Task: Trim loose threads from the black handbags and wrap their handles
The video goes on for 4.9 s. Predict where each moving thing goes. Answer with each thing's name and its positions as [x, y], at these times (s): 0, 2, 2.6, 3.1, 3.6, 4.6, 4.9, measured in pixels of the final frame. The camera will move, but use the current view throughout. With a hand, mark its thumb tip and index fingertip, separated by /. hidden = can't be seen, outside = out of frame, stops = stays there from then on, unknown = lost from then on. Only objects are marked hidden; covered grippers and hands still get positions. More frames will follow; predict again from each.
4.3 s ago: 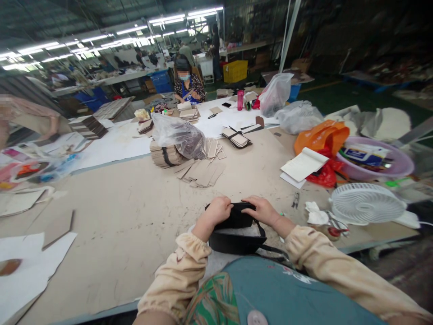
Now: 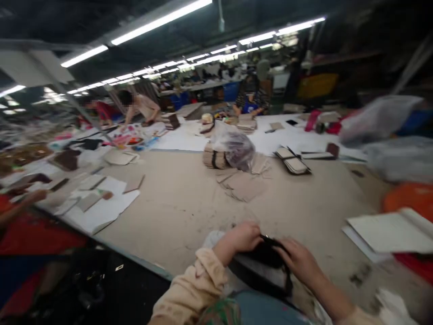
black handbag: [262, 265] [266, 263] [266, 260] [266, 260] [265, 258] [259, 257] [259, 256]
left hand: [264, 243]/[261, 243] [263, 240]/[259, 243] [262, 236]/[258, 240] [262, 233]/[258, 237] [252, 231]/[248, 234] [251, 225]/[247, 227] [250, 220]/[247, 223]
right hand: [278, 250]/[271, 243] [254, 255]/[250, 263] [371, 221]/[356, 217] [271, 241]/[266, 231] [271, 235]/[267, 236] [269, 228]/[267, 228] [268, 225]/[265, 223]

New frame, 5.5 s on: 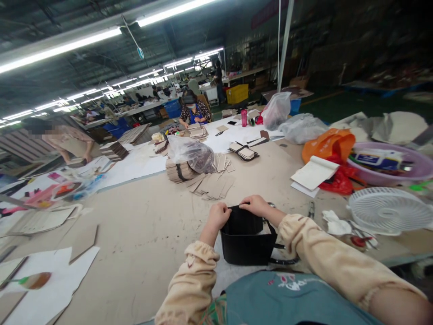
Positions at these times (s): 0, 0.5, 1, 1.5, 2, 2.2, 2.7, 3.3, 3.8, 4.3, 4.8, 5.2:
left hand: [230, 210]/[228, 213] [231, 212]/[229, 215] [230, 210]/[229, 214] [229, 210]/[229, 213] [229, 208]/[229, 212] [229, 208]/[228, 212] [230, 212]/[228, 215] [225, 211]/[224, 216] [225, 209]/[224, 214] [224, 209]/[224, 213] [221, 214]/[218, 215] [231, 218]/[223, 214]
right hand: [240, 205]/[239, 206] [242, 209]/[240, 206] [241, 207]/[239, 205] [239, 206]/[240, 206] [238, 206]/[241, 207] [238, 205]/[241, 207] [232, 211]/[232, 210] [232, 212]/[233, 211] [230, 209]/[232, 210] [228, 209]/[228, 208] [228, 207]/[232, 209] [230, 209]/[234, 212]

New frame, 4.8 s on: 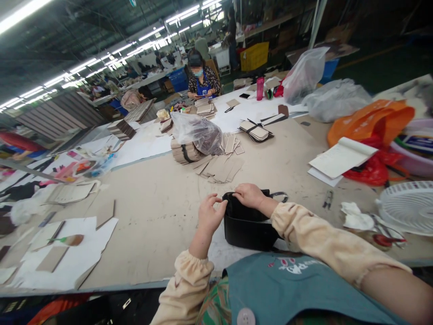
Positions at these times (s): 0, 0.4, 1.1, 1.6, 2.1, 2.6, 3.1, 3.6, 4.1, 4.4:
left hand: [225, 202]/[223, 203] [236, 206]/[228, 202] [232, 203]/[227, 205] [226, 202]/[225, 206] [226, 200]/[224, 205] [226, 200]/[224, 205] [224, 204]/[223, 209] [223, 204]/[223, 209] [223, 205]/[222, 209] [222, 207]/[223, 213]
right hand: [234, 194]/[238, 197] [236, 197]/[240, 199] [236, 198]/[240, 200] [237, 200]/[240, 203] [236, 200]/[240, 202] [236, 201]/[239, 203] [230, 206]/[235, 205] [229, 204]/[235, 205] [233, 205]/[239, 206] [230, 209]/[234, 207]

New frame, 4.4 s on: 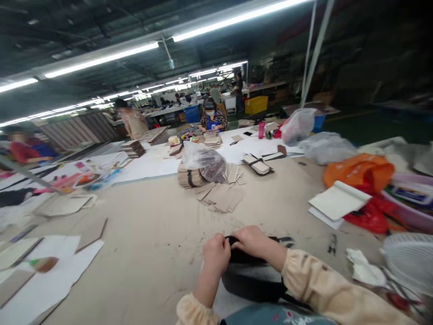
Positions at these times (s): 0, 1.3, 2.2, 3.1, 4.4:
black handbag: [252, 271] [251, 264] [244, 256] [244, 252] [242, 249]
left hand: [225, 240]/[225, 246] [227, 246]/[217, 224] [223, 228]/[219, 222] [222, 220]/[223, 222] [223, 218]/[224, 220]
right hand: [233, 243]/[237, 241] [238, 225]/[239, 227] [233, 222]/[236, 224] [233, 221]/[236, 224] [229, 216]/[234, 218]

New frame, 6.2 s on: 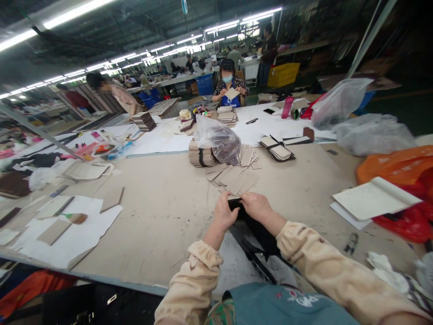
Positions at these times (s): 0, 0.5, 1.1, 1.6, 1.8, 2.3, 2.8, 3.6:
black handbag: [256, 235] [251, 235] [251, 242] [251, 242] [250, 243] [251, 244] [252, 243] [251, 240]
left hand: [237, 208]/[231, 194] [221, 207]/[223, 192] [228, 205]/[226, 208] [231, 207]/[227, 207] [229, 209]/[227, 208] [229, 210]/[230, 209] [232, 207]/[231, 209] [232, 203]/[230, 205]

